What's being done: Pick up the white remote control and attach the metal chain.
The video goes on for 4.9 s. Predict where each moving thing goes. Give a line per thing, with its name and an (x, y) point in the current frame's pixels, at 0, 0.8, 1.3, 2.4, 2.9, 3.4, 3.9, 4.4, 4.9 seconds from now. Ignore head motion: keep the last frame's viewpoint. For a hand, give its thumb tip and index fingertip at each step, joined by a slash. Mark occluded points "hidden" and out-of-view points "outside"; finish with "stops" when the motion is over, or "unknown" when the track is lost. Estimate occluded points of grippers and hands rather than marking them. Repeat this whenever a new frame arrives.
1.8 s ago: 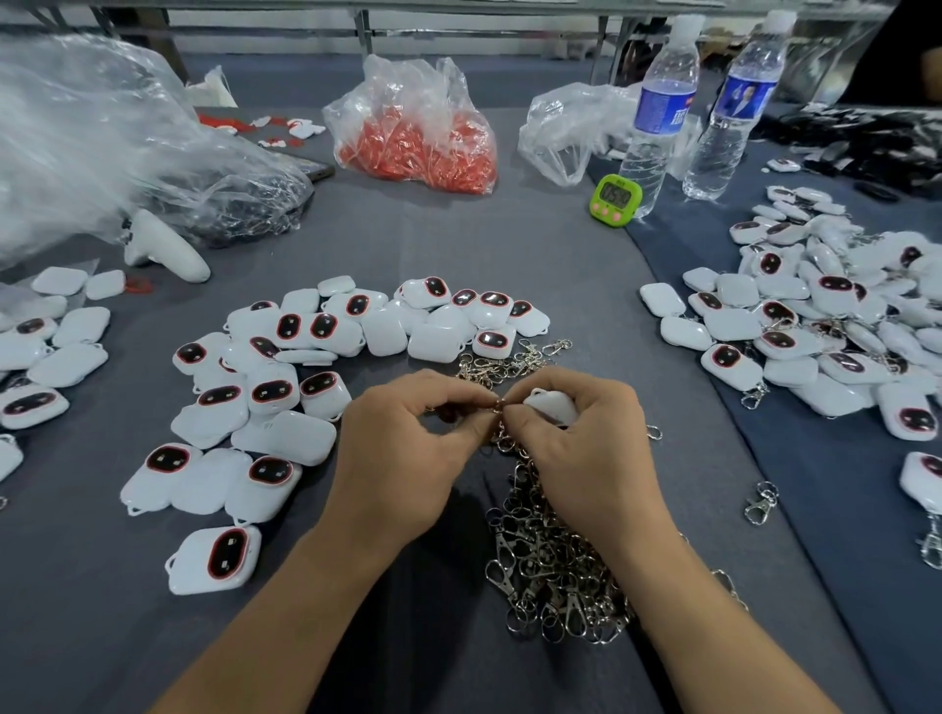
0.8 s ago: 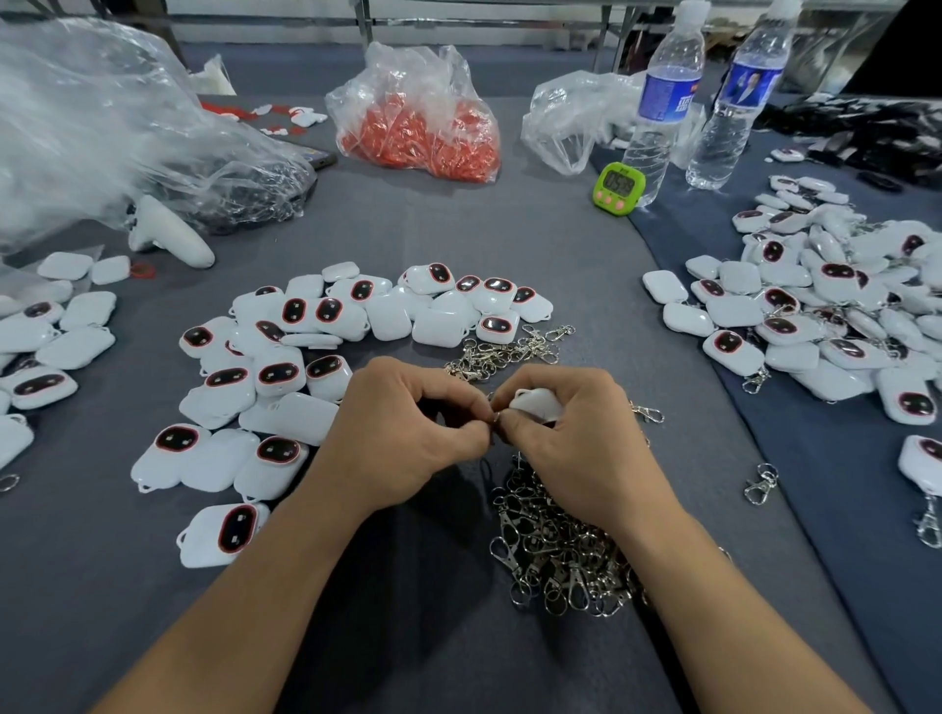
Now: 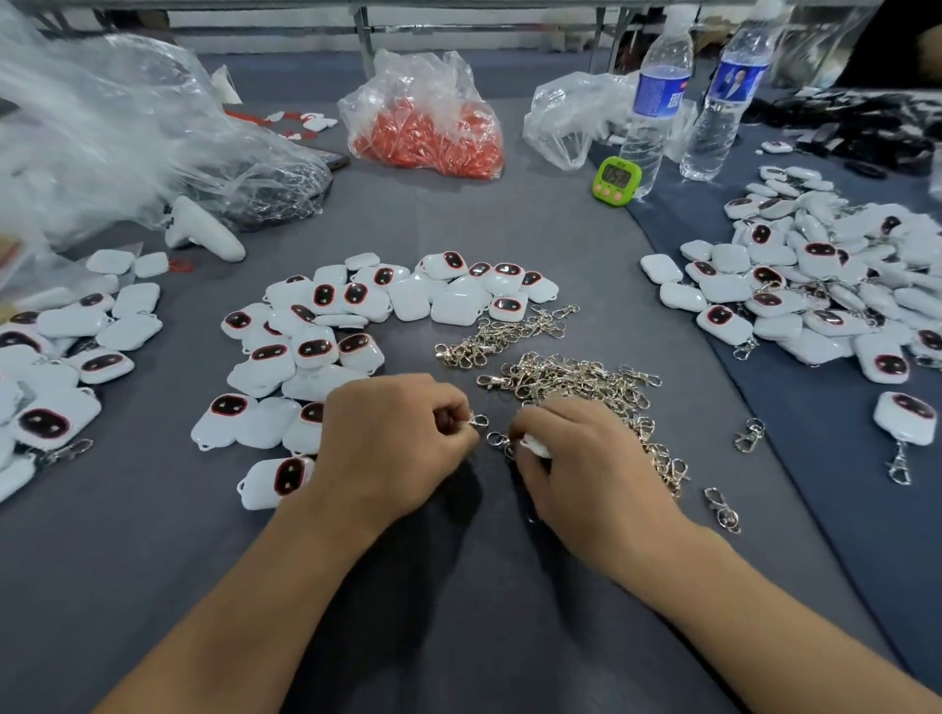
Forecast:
white remote control fob: (536, 446) (465, 404) (509, 366) (497, 372) (496, 382) (514, 369) (511, 370) (511, 355) (518, 359)
metal keychain clasp: (477, 421) (470, 406) (466, 398) (470, 402) (467, 404) (483, 388) (485, 388) (478, 402) (483, 398)
left hand: (473, 427)/(466, 426) (391, 386)/(386, 391) (472, 405)/(468, 404) (470, 407)/(475, 398) (470, 407)/(473, 400) (485, 371)/(487, 364) (488, 395)/(490, 388) (496, 365)/(504, 395) (495, 384)/(491, 398)
right hand: (529, 448)/(535, 458) (454, 430)/(445, 399) (490, 368)/(492, 345) (494, 373)/(487, 354) (489, 386)/(481, 365) (510, 373)/(501, 354) (510, 370)/(501, 352) (507, 354)/(493, 334) (515, 358)/(506, 339)

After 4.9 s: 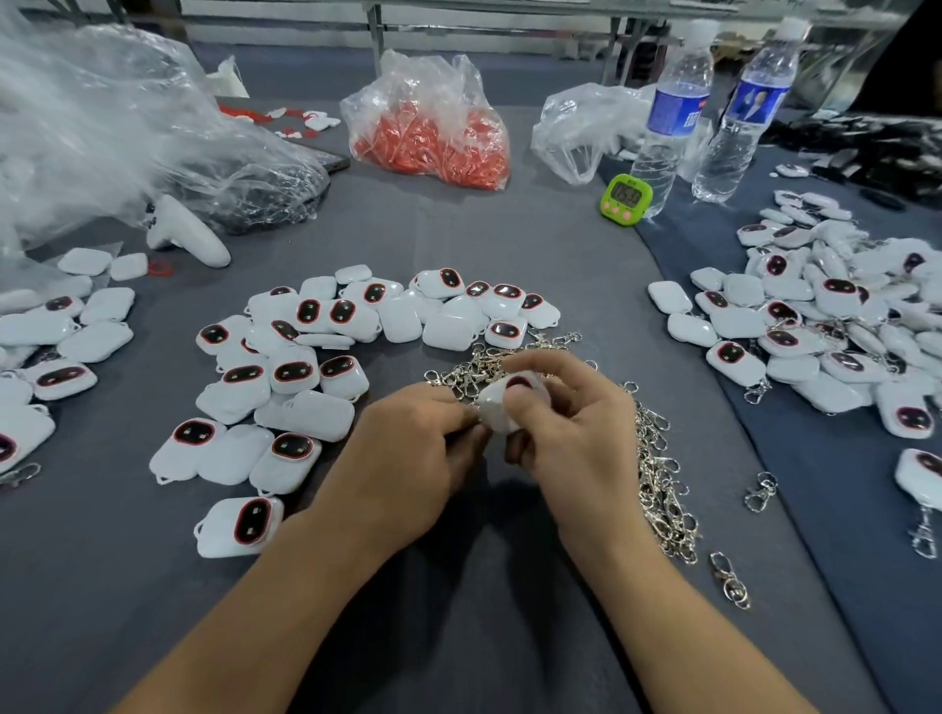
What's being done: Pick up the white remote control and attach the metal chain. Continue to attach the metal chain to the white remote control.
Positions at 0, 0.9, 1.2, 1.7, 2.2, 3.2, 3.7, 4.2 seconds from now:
white remote control fob: (512, 402) (517, 392) (503, 400) (511, 395) (535, 366) (790, 323) stops
metal keychain clasp: (472, 442) (483, 432) (485, 427) (488, 421) (496, 402) hidden hidden hidden
white remote control fob: (343, 377) (343, 377) (343, 377) (343, 377) (343, 377) (451, 393) (502, 401) (519, 391)
metal keychain clasp: hidden hidden hidden hidden hidden hidden (473, 372) (487, 405)
left hand: (486, 424)/(481, 437) (489, 405)/(490, 435) (486, 419)/(471, 448) (484, 415)/(463, 449) (452, 403)/(443, 364) (367, 396)/(375, 389) (467, 392)/(471, 340) (480, 418)/(484, 402)
right hand: (509, 396)/(500, 377) (534, 381)/(515, 365) (514, 382)/(500, 373) (522, 381)/(506, 368) (538, 373)/(528, 349) (505, 420)/(474, 398) (490, 416)/(471, 352) (497, 405)/(497, 378)

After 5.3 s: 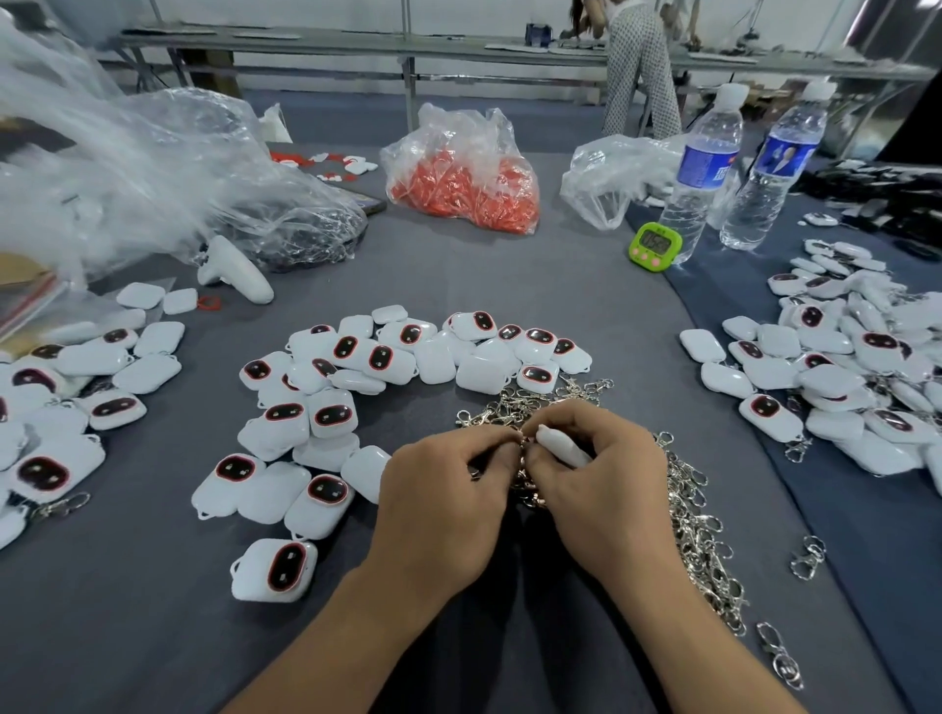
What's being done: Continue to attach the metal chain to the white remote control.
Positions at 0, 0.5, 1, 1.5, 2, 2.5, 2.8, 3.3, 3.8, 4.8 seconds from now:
white remote control fob: (562, 446) (574, 451) (530, 477) (557, 455) (557, 466) (553, 469) (559, 464) (575, 452) (571, 455) (552, 439)
metal keychain clasp: (524, 446) (532, 450) (479, 450) (504, 439) (508, 460) (506, 471) (507, 474) (520, 464) (522, 473) (505, 469)
left hand: (520, 444)/(533, 417) (521, 451)/(533, 433) (484, 418)/(482, 402) (496, 433)/(508, 418) (498, 447)/(506, 432) (488, 466)/(512, 426) (494, 460)/(510, 415) (517, 459)/(520, 445) (521, 470)/(524, 457) (504, 492)/(500, 482)
right hand: (532, 451)/(519, 438) (542, 455)/(522, 442) (496, 494)/(472, 491) (501, 452)/(501, 441) (512, 460)/(504, 451) (514, 469)/(499, 453) (514, 460)/(512, 437) (524, 452)/(522, 455) (519, 459)/(516, 457) (533, 447)/(538, 423)

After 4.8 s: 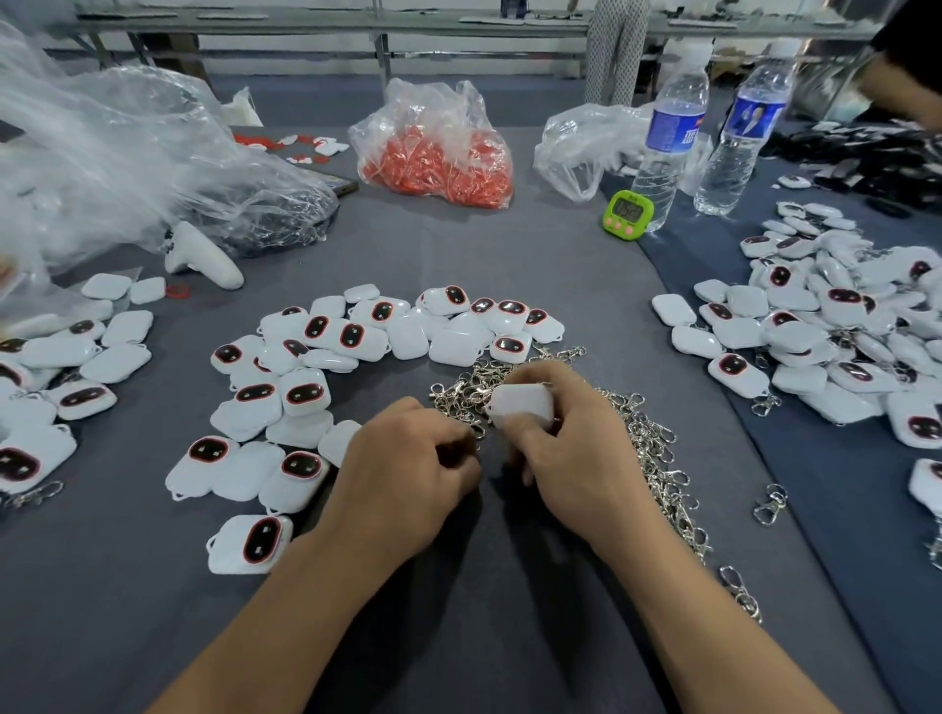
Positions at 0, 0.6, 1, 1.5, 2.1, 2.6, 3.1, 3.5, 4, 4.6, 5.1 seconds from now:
white remote control fob: (521, 405) (506, 430) (508, 430) (506, 436) (522, 420) (522, 412) (523, 412) (523, 422) (529, 417) (515, 414) (510, 418)
metal keychain clasp: (477, 437) (479, 456) (481, 452) (483, 447) (485, 441) (486, 435) (480, 461) (482, 457) (484, 452) (486, 445) (475, 428)
left hand: (476, 459)/(472, 450) (480, 463)/(483, 454) (480, 465)/(486, 454) (476, 465)/(469, 465) (485, 420)/(489, 401) (496, 431)/(506, 425) (501, 421)/(502, 460) (478, 450)/(472, 466) (498, 434)/(465, 479) (491, 428)/(480, 469) (476, 430)/(460, 462)
right hand: (503, 414)/(506, 389) (496, 426)/(495, 412) (497, 426)/(496, 411) (496, 435)/(495, 422) (512, 417)/(506, 404) (511, 413)/(508, 393) (515, 410)/(508, 396) (512, 425)/(512, 408) (521, 417)/(519, 399) (508, 408)/(501, 396) (503, 418)/(495, 401)

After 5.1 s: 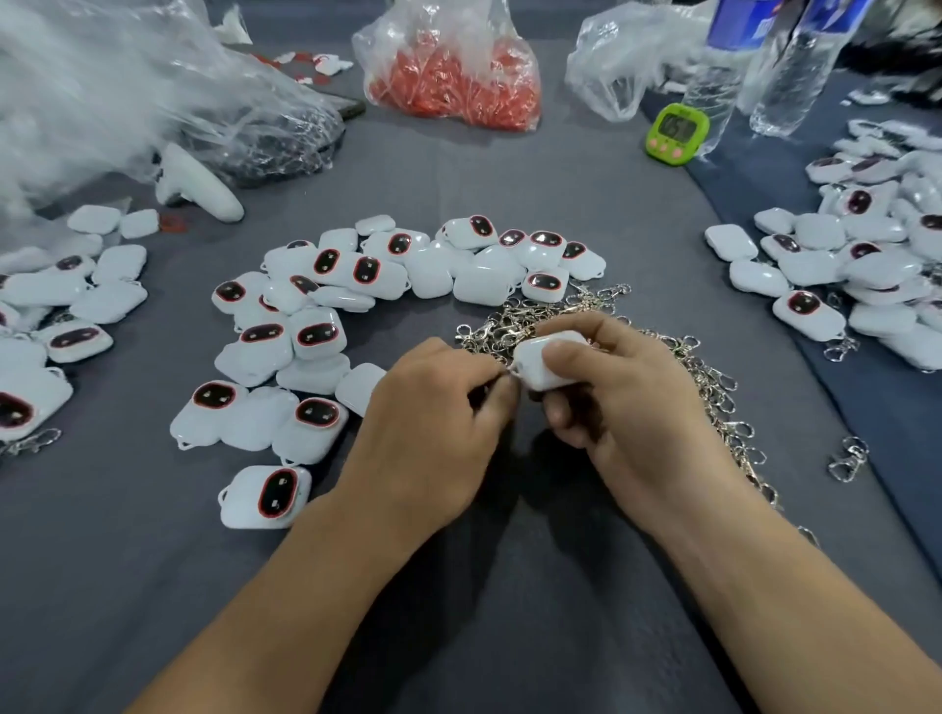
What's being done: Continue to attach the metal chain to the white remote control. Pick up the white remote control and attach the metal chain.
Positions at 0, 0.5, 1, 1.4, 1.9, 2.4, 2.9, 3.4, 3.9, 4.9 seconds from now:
white remote control fob: (551, 361) (551, 371) (579, 357) (577, 381) hidden hidden hidden hidden hidden hidden
metal keychain clasp: (511, 372) (518, 367) (526, 361) (538, 393) hidden hidden hidden hidden hidden hidden
white remote control fob: (362, 389) (362, 389) (362, 389) (362, 389) (375, 378) (388, 368) (455, 321) (536, 349) (503, 358) (574, 451)
metal keychain clasp: hidden hidden hidden hidden hidden (533, 382) (473, 426) (487, 357) (490, 358) (496, 358)
left hand: (511, 375)/(494, 410) (503, 408)/(487, 424) (524, 363)/(528, 340) (509, 375)/(505, 338) (425, 379)/(420, 346) (392, 405)/(395, 348) (449, 318)/(469, 311) (498, 380)/(498, 328) (474, 358)/(479, 336) (480, 345)/(488, 331)
right hand: (542, 362)/(535, 342) (528, 372)/(531, 353) (554, 373)/(545, 350) (572, 397)/(552, 380) (543, 366)/(555, 300) (556, 374)/(541, 373) (495, 395)/(474, 357) (530, 349)/(523, 323) (505, 364)/(484, 337) (492, 366)/(486, 359)

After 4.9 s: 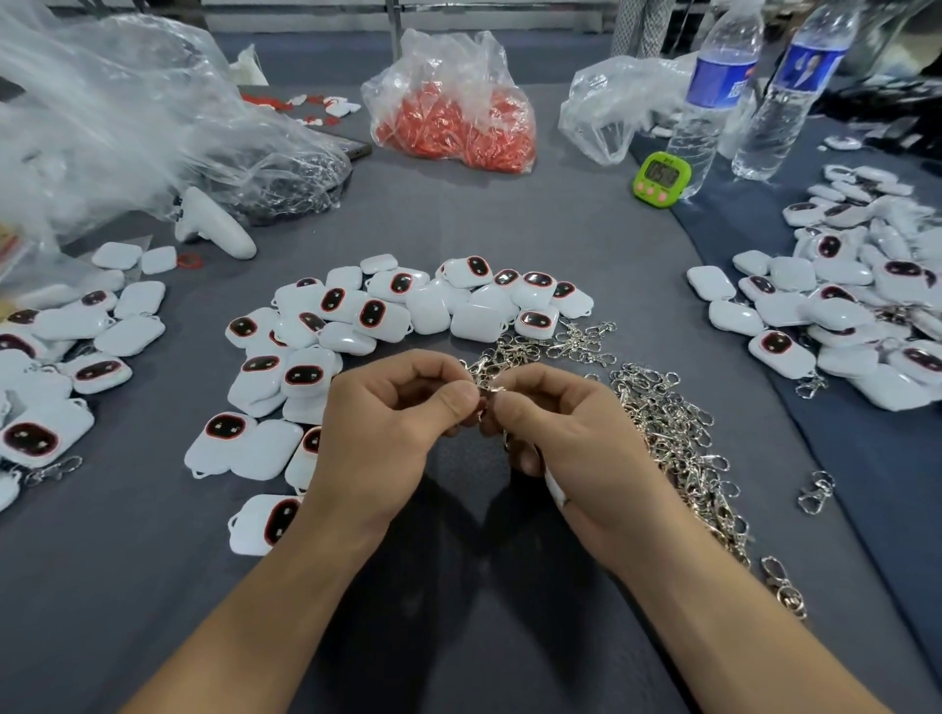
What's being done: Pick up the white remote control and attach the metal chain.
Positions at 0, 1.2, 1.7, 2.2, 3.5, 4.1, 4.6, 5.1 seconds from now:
white remote control fob: (555, 486) (559, 425) (565, 423) (562, 428) (544, 425) (521, 421) (519, 429) (527, 409)
metal keychain clasp: (487, 397) (498, 415) (498, 429) (495, 435) (472, 436) (487, 444) (485, 448) (495, 424)
left hand: (473, 385)/(480, 373) (489, 410)/(496, 401) (488, 432)/(502, 411) (490, 442)/(501, 425) (475, 446)/(474, 438) (488, 454)/(491, 448) (484, 452)/(488, 443) (492, 421)/(496, 394)
right hand: (484, 404)/(478, 397) (503, 420)/(497, 421) (506, 419)/(492, 421) (502, 425)/(489, 426) (550, 443)/(496, 399) (512, 427)/(511, 408) (507, 434)/(505, 415) (519, 412)/(514, 391)

